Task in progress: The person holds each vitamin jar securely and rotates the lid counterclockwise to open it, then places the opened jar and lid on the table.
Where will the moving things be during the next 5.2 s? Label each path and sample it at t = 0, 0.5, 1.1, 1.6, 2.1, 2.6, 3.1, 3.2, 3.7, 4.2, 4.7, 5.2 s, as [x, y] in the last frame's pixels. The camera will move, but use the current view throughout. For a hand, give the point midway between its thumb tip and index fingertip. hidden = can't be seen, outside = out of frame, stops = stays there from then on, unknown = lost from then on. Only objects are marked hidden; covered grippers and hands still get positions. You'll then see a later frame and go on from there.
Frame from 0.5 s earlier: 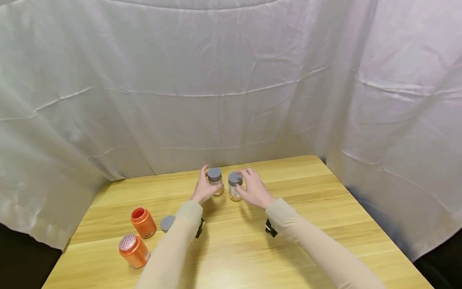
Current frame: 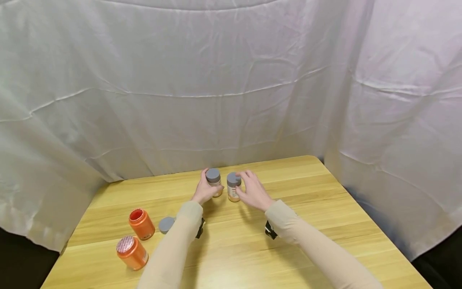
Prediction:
grey vitamin jar with white label: [214, 185] [217, 190] [217, 196] [218, 200] [217, 204] [214, 210] [209, 212] [209, 212] [207, 209] [209, 207] [211, 207] [213, 206]
round grey jar lid: [213, 174] [215, 179] [215, 185] [216, 188] [215, 193] [212, 198] [210, 199] [209, 198] [211, 196] [216, 199] [219, 200] [221, 198]
left hand: [216, 177] [220, 184] [221, 191] [224, 197] [224, 204] [221, 210] [217, 211] stops
right hand: [237, 182] [235, 183] [235, 186] [238, 186] [236, 191] [236, 192] [234, 192] [234, 192] [234, 189] [234, 184] [229, 185] [224, 191]

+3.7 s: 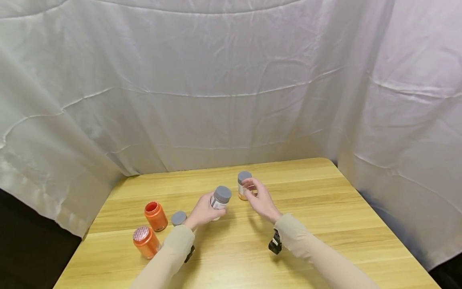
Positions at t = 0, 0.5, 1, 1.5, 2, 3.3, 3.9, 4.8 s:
grey vitamin jar with white label: [218, 206] [220, 204] [221, 204] [224, 202] stops
round grey jar lid: [222, 193] [227, 196] [229, 197] [232, 195] stops
left hand: [227, 205] [228, 207] [227, 208] [227, 206] [230, 205] [236, 210] stops
right hand: [244, 187] [245, 182] [240, 183] [235, 189] [235, 190] [237, 192] [234, 194] [231, 196]

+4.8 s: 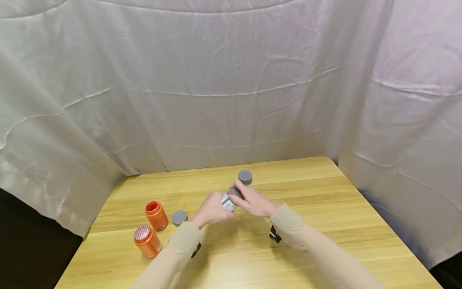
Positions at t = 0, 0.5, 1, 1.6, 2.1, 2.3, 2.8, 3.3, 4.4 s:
left hand: [234, 211] [233, 210] [234, 210] [234, 211] [233, 208] [234, 206] stops
right hand: [231, 195] [230, 195] [231, 197] [233, 200] [233, 190] [235, 182] [232, 186] [231, 188] [231, 190]

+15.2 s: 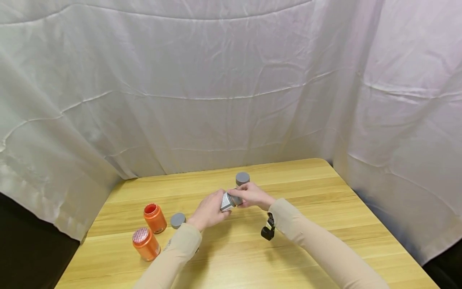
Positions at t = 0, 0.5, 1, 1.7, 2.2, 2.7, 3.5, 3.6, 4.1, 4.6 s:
grey vitamin jar with white label: [226, 202] [225, 203] [224, 204] [225, 204] [225, 205] [224, 204] [215, 199] [213, 199] [206, 201] [205, 206]
left hand: [230, 206] [230, 206] [229, 207] [229, 207] [229, 207] [228, 207] [221, 200] [220, 199] [213, 196] [211, 201]
right hand: [232, 194] [231, 195] [231, 197] [232, 200] [233, 201] [235, 200] [239, 196] [238, 197] [234, 203] [232, 209]

